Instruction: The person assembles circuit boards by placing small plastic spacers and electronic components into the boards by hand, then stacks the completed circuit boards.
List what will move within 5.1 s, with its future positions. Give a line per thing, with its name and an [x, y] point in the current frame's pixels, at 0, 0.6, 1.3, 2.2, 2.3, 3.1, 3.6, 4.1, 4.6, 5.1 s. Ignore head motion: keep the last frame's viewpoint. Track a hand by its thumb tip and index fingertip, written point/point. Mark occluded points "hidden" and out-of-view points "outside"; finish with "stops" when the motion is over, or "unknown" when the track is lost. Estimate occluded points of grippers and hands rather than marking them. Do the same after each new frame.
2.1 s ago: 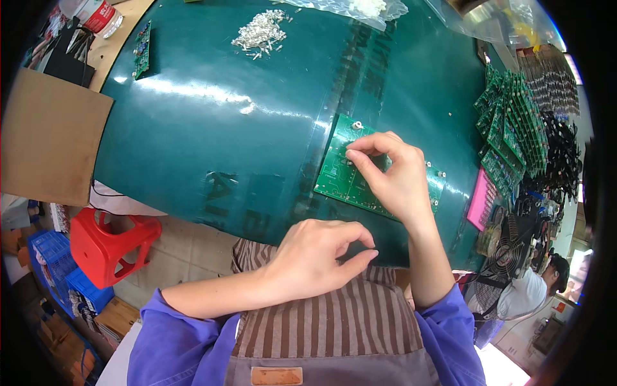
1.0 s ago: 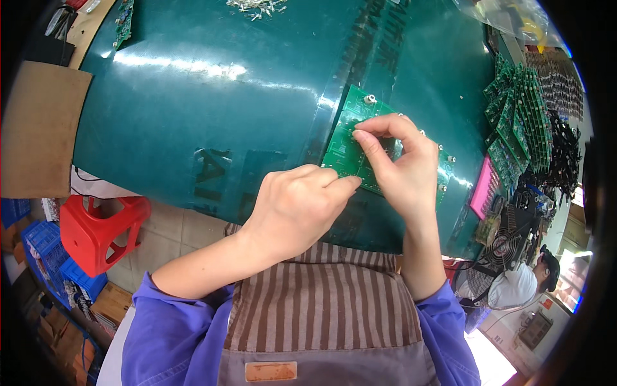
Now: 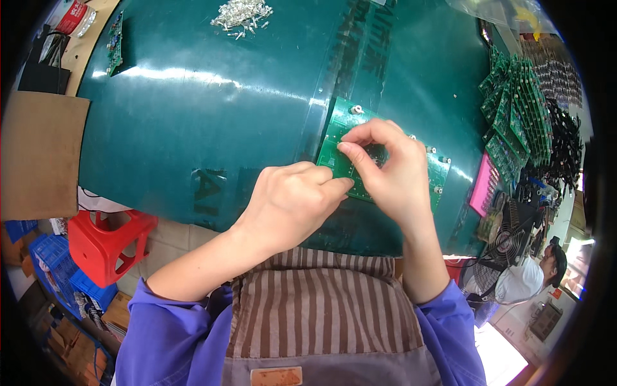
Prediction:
green circuit board panel: [384, 159] [384, 159] [389, 165] [422, 70] [422, 70] [430, 71] stops
green circuit board panel: [532, 108] [532, 108] [532, 108] [532, 108] [533, 107] [533, 116] [541, 121] [441, 180] [402, 183] [402, 183]
small metal component with spacer: [339, 145] [347, 148] [347, 152] [396, 40] [395, 39] [412, 40] stops
left hand: [336, 194]/[345, 183] [334, 195]/[337, 193] [335, 205]/[349, 182] [387, 79]/[389, 60] [389, 78]/[389, 59] [506, 119]/[477, 124] [508, 114]/[483, 111] [452, 52]/[443, 57] outside outside
right hand: [348, 146]/[353, 144] [355, 152]/[360, 149] [382, 159]/[389, 143] [534, 127]/[546, 93] [534, 127]/[547, 92] [535, 125]/[550, 105] [544, 138]/[560, 125] [457, 201]/[464, 199] [395, 225]/[411, 207] [488, 192]/[490, 191]

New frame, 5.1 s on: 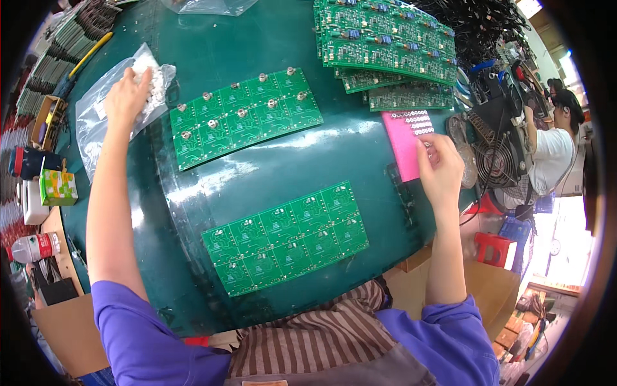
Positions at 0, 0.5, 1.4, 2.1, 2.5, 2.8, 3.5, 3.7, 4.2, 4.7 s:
handful of white plastic spacers: hidden hidden [127, 92] [234, 174] [332, 193] [342, 189] [339, 200] [341, 198] [338, 218] [319, 258]
small metal component with spacer: hidden hidden hidden [379, 147] [374, 171] [375, 170] [377, 177] [380, 174] [366, 191] [335, 229]
left hand: [149, 69]/[133, 75] [135, 61]/[129, 70] [119, 80]/[123, 78] [233, 150]/[239, 163] [328, 168]/[341, 178] [335, 161]/[355, 174] [339, 164]/[349, 168] [340, 164]/[349, 165] [335, 181]/[348, 189] [320, 223]/[334, 228]
right hand: [423, 143]/[425, 140] [421, 132]/[426, 132] [420, 137]/[423, 135] [383, 155]/[386, 150] [370, 178]/[378, 171] [373, 178]/[380, 169] [374, 186]/[384, 176] [376, 183]/[387, 174] [365, 194]/[373, 187] [342, 228]/[347, 226]

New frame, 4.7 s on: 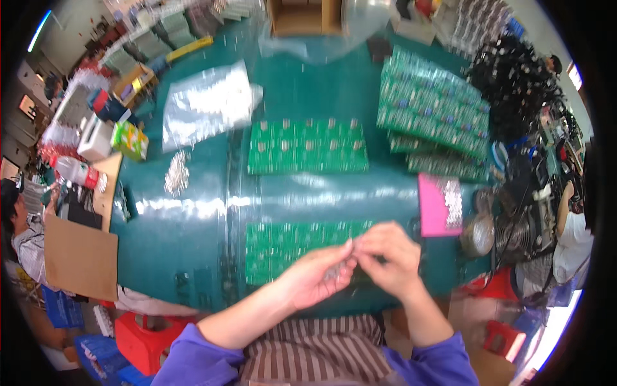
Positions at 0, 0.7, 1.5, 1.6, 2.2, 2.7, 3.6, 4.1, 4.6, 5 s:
handful of white plastic spacers: [333, 273] [314, 294] [310, 284] [310, 284] [307, 276] [314, 271] [309, 270] [318, 283] [320, 282] [314, 280]
small metal component with spacer: [353, 245] [370, 215] [363, 218] stops
small metal component with spacer: hidden hidden hidden hidden hidden [424, 194] [337, 260] [337, 217] stops
left hand: [343, 244]/[352, 252] [324, 273]/[343, 273] [321, 268]/[338, 264] [322, 269]/[339, 265] [328, 269]/[345, 268] [333, 264]/[346, 258] [331, 265]/[339, 248] [323, 262]/[345, 258] [323, 259]/[342, 257] [316, 253]/[336, 269]
right hand: [359, 250]/[363, 247] [379, 215]/[381, 211] [374, 220]/[377, 215] [374, 220]/[377, 216] [446, 185]/[449, 183] [428, 203]/[428, 197] [346, 263]/[344, 254] [351, 216]/[349, 212] [349, 221]/[350, 216] [406, 201]/[410, 193]

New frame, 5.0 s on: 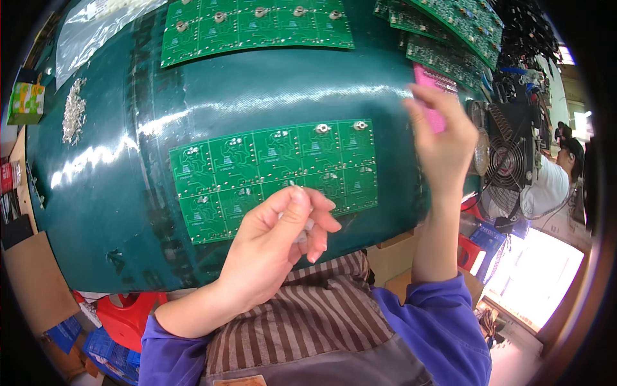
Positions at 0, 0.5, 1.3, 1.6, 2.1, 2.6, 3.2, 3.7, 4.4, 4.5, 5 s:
handful of white plastic spacers: [304, 230] [299, 217] [293, 224] [302, 225] [305, 230] [299, 241] [302, 237] [291, 233] [298, 229] [300, 230] [293, 235]
small metal component with spacer: hidden [449, 86] [352, 210] [358, 211] [371, 167] [369, 167] stops
small metal component with spacer: hidden hidden hidden hidden hidden hidden hidden [452, 129] [375, 220] [354, 225] [340, 226]
left hand: [299, 186]/[332, 206] [330, 198]/[347, 192] [332, 210]/[344, 189] [340, 213]/[342, 180] [313, 202]/[331, 188] [290, 190]/[322, 213] [295, 190]/[331, 207] [325, 213]/[333, 191] [330, 217]/[341, 204] [332, 220]/[340, 206] [332, 231]/[334, 197]
right hand: [414, 106]/[420, 96] [447, 89]/[451, 87] [355, 215]/[360, 203] [366, 211]/[369, 203] [383, 165]/[384, 160] [381, 165]/[382, 160] [381, 170]/[384, 167] [453, 132]/[457, 129] [382, 210]/[389, 201] [358, 229]/[363, 218] [348, 224]/[352, 217]

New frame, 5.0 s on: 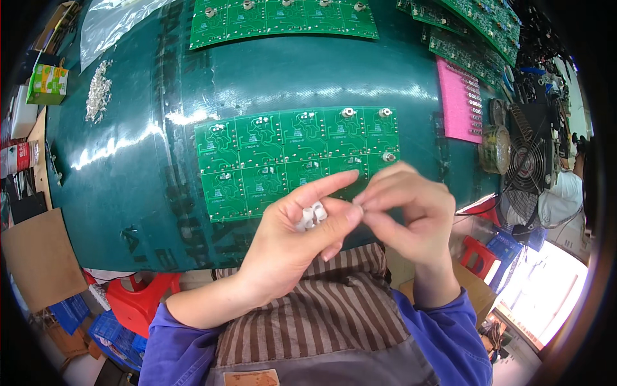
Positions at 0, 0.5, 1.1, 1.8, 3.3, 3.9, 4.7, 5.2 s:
handful of white plastic spacers: [311, 216] [329, 248] [328, 256] [333, 253] [304, 227] [304, 229] [300, 230] [299, 228]
small metal component with spacer: [360, 206] [355, 154] [353, 154] [354, 157] stops
small metal component with spacer: hidden hidden hidden hidden [362, 218] [317, 108] [306, 110] [303, 110]
left hand: [351, 212]/[354, 181] [331, 212]/[358, 207] [343, 218]/[365, 233] [351, 228]/[372, 219] [339, 221]/[349, 203] [307, 199]/[329, 177] [311, 198]/[334, 181] [309, 197]/[331, 185]
right hand: [367, 208]/[371, 199] [367, 154]/[368, 148] [365, 154]/[368, 148] [365, 162]/[369, 156] [367, 226]/[370, 212] [337, 114]/[338, 106] [325, 109]/[326, 103] [320, 111]/[325, 106]

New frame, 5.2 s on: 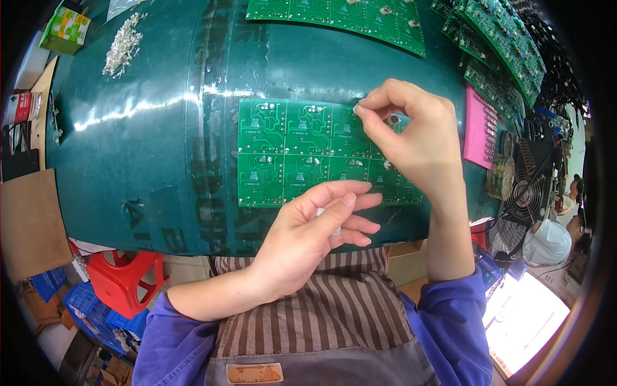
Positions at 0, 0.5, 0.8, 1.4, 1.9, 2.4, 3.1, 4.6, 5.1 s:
handful of white plastic spacers: [330, 224] [328, 229] [332, 223] [328, 218] [321, 218] [342, 246] [338, 246] [334, 222] [322, 222]
small metal component with spacer: hidden hidden [488, 127] [388, 213] [373, 215] [357, 158] [354, 160] stops
small metal component with spacer: hidden hidden hidden hidden hidden hidden hidden [399, 222] [370, 214]
left hand: [347, 195]/[365, 186] [340, 201]/[360, 204] [367, 209]/[378, 193] [362, 210]/[374, 197] [358, 218]/[366, 185] [351, 226]/[372, 216] [348, 212]/[373, 225] [365, 219]/[376, 205] [357, 221]/[366, 195]
right hand: [369, 114]/[374, 110] [467, 124]/[473, 122] [488, 134]/[491, 132] [391, 218]/[401, 206] [373, 217]/[382, 210] [372, 159]/[375, 155] [371, 164]/[371, 158] [409, 218]/[423, 209] [376, 221]/[384, 213]

